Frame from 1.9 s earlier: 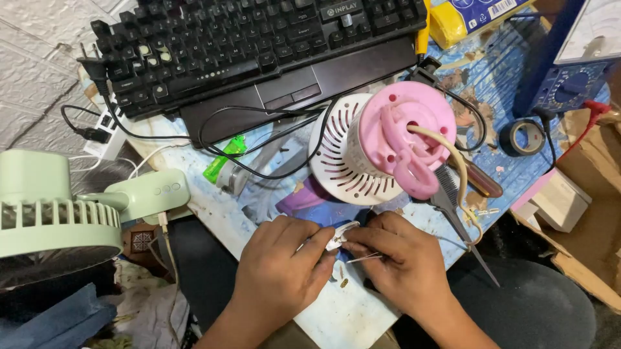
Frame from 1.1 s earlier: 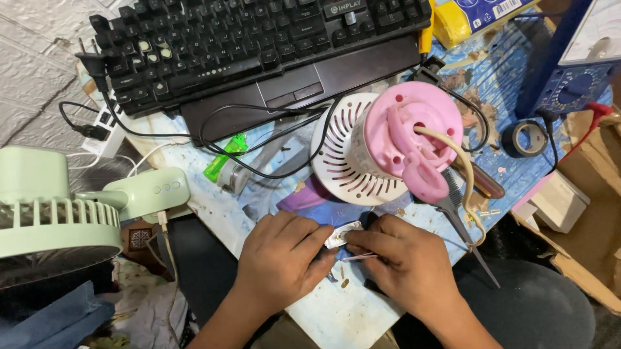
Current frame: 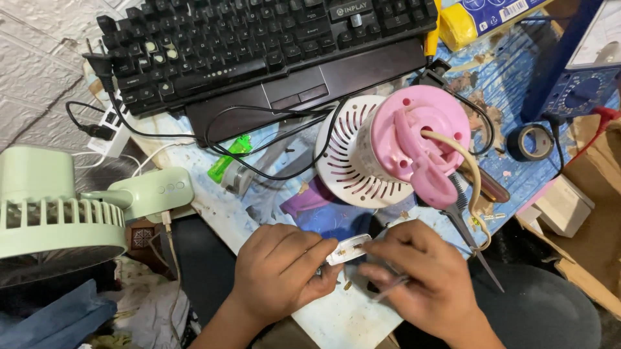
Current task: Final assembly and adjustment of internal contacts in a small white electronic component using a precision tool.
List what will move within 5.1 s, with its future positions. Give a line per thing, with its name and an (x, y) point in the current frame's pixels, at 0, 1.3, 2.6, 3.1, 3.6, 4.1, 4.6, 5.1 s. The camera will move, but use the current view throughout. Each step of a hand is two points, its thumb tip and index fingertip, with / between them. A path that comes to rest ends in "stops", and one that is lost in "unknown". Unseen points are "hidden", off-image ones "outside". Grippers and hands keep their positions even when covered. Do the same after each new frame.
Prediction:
small white plastic switch housing: (348, 249) (369, 274) (368, 276) (367, 273) (367, 274) (368, 274) (367, 274) (359, 268)
pink metal tweezers: (390, 287) (434, 284) (432, 281) (434, 283) (434, 284) (436, 284) (432, 286) (491, 251)
left hand: (340, 263)/(332, 244) (362, 292)/(359, 262) (377, 284)/(369, 255) (376, 278)/(367, 256) (375, 278)/(365, 255) (377, 279)/(367, 255) (379, 280)/(367, 257) (369, 280)/(358, 250)
right hand: (365, 270)/(365, 247) (380, 282)/(378, 256) (384, 278)/(374, 249) (383, 277)/(378, 249) (382, 277)/(379, 251) (382, 279)/(379, 252) (380, 285)/(377, 252) (472, 253)/(429, 236)

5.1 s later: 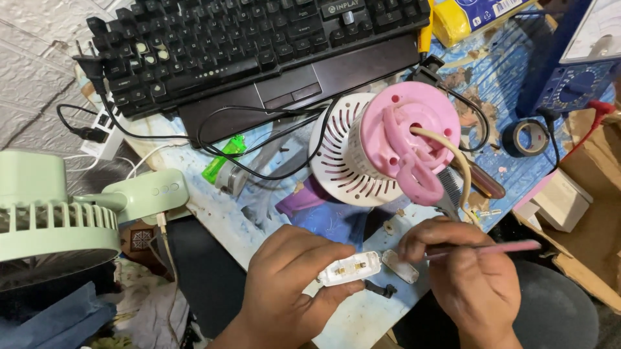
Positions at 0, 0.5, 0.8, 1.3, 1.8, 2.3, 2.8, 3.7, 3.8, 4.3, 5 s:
small white plastic switch housing: (350, 269) (334, 242) (324, 235) (329, 240) (345, 247) (348, 250) (352, 249) (357, 242) stops
pink metal tweezers: (482, 249) (410, 292) (352, 304) (429, 269) (445, 262) (443, 261) (442, 261) (442, 261) (441, 260) (439, 261) (464, 269)
tiny brass contact: hidden (344, 284) (356, 278) (376, 268) (389, 264) (387, 265) (388, 265) (388, 266) (389, 264) (381, 273) (366, 263)
left hand: (361, 281)/(351, 250) (342, 251)/(334, 226) (331, 245)/(321, 222) (336, 250)/(326, 224) (351, 259)/(341, 232) (352, 262)/(344, 234) (355, 259)/(351, 239) (357, 271)/(353, 244) (357, 271)/(354, 247) (377, 271)/(380, 265) (356, 271)/(367, 276)
right hand: (463, 252)/(421, 236) (387, 280)/(373, 276) (351, 299)/(345, 282) (382, 267)/(373, 273) (396, 259)/(388, 278) (394, 262)/(389, 283) (394, 261)/(390, 282) (395, 261)/(386, 277) (395, 260)/(387, 280) (388, 267)/(384, 281) (490, 274)/(438, 249)

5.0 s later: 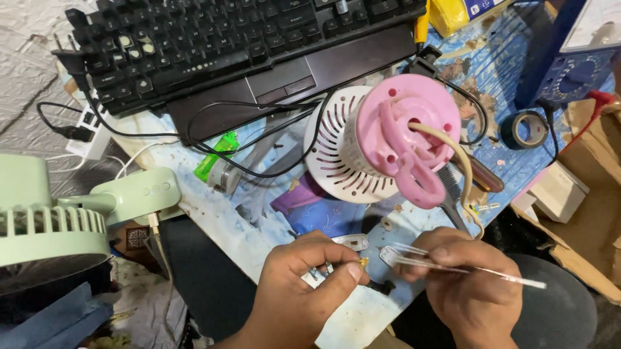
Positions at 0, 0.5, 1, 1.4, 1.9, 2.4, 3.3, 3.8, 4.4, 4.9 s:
pink metal tweezers: (464, 268) (424, 264) (387, 247) (374, 257) (373, 261) (378, 261) (376, 254) (389, 260) stops
tiny brass contact: (364, 262) (354, 259) (356, 256) (360, 252) (365, 257) (370, 258) (372, 255) (372, 258) (378, 263) (384, 268)
left hand: (354, 270)/(365, 275) (345, 266)/(344, 269) (347, 261)/(353, 264) (353, 258)/(358, 262) (358, 260)/(356, 264) (365, 260)/(360, 261) (373, 258)/(367, 256) (365, 258)/(368, 250) (366, 250)/(386, 259) (365, 252)/(382, 256)
right hand: (491, 273)/(437, 247) (489, 330)/(405, 227) (398, 263)/(381, 227) (381, 273)/(365, 246) (379, 270)/(365, 261) (384, 268)/(371, 267) (403, 263)/(379, 254) (391, 270)/(377, 254) (401, 268)/(385, 255) (397, 266)/(379, 256)

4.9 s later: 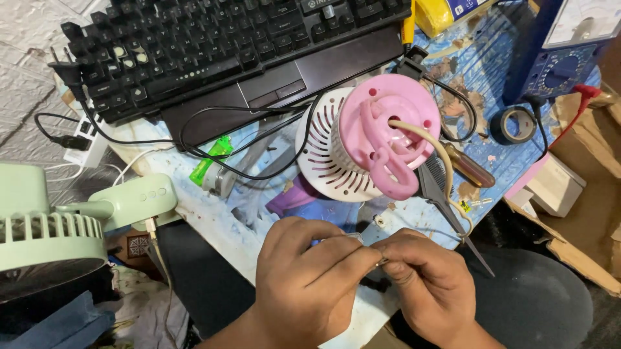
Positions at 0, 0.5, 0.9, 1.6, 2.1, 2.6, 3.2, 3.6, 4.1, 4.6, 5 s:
pink metal tweezers: (384, 262) (387, 259) (388, 254) (399, 250) (393, 255) (388, 260) (385, 262) (382, 254) (392, 253) (405, 256) (405, 250)
tiny brass contact: (377, 265) (380, 261) (378, 255) (375, 251) (379, 256) (381, 260) (379, 259) (374, 250) (374, 245) (381, 267) (380, 267)
left hand: (357, 249)/(375, 252) (366, 251)/(374, 257) (371, 255)/(368, 251) (372, 245)/(368, 244) (371, 254)/(372, 251) (376, 259)/(375, 258) (373, 255)/(373, 261) (366, 250)/(367, 251) (367, 245)/(368, 249) (374, 260)/(372, 242) (376, 264)/(373, 264)
right hand: (391, 263)/(374, 254) (393, 266)/(382, 259) (394, 265)/(385, 246) (405, 261)/(395, 243) (394, 263)/(387, 247) (391, 266)/(383, 262) (392, 271)/(381, 262) (390, 264)/(383, 251) (400, 264)/(385, 248) (389, 271)/(385, 271) (392, 266)/(381, 253)

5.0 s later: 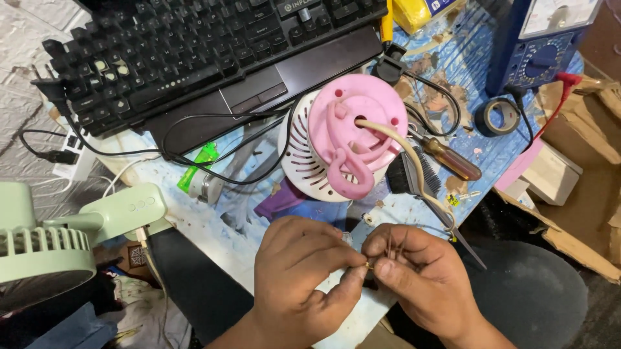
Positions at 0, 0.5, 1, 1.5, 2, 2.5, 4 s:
pink metal tweezers: (394, 247) (368, 256) (371, 257) (372, 257) (370, 258) (374, 255) (399, 262)
tiny brass contact: (368, 265) (354, 255) (358, 257) (362, 256) (362, 258) (366, 255) (374, 261)
left hand: (361, 263)/(359, 262) (346, 257)/(343, 260) (348, 256)/(347, 259) (355, 256)/(352, 259) (366, 261)/(354, 257) (366, 257)/(358, 266) (368, 264)/(363, 263)
right hand: (381, 264)/(371, 251) (374, 264)/(360, 251) (378, 262)/(362, 255) (377, 264)/(364, 254) (383, 257)/(367, 257) (396, 254)/(372, 255) (386, 264)/(383, 260)

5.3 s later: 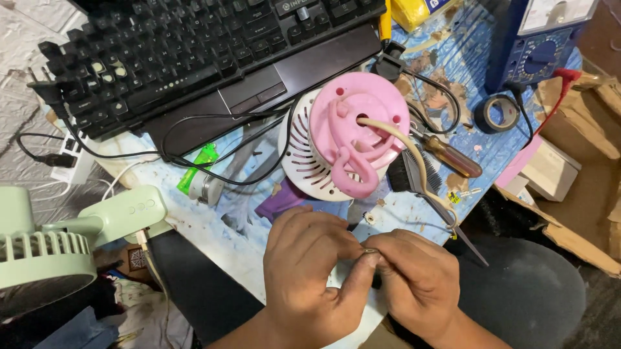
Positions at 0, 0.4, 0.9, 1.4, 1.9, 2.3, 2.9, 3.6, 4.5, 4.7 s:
pink metal tweezers: (372, 251) (374, 249) (405, 252) (400, 253) (403, 245) (371, 247) (361, 252) (360, 255) (390, 241) (390, 241)
tiny brass contact: (367, 251) (369, 249) (353, 243) (370, 258) (362, 253) (355, 249) (352, 251) (353, 255) (354, 247) (357, 248)
left hand: (369, 251)/(353, 259) (368, 251)/(356, 258) (344, 244)/(343, 247) (350, 253)/(361, 245) (371, 261)/(381, 255) (347, 249)/(347, 247) (347, 249)/(342, 247) (340, 252)/(345, 254) (347, 246)/(349, 248) (343, 247)/(347, 236)
right hand: (379, 254)/(365, 256) (392, 253)/(367, 249) (374, 252)/(372, 233) (380, 257)/(374, 257) (380, 258)/(376, 246) (375, 257)/(356, 241) (362, 261)/(350, 264) (361, 265)/(356, 282) (361, 243)/(363, 254) (365, 245)/(369, 259)

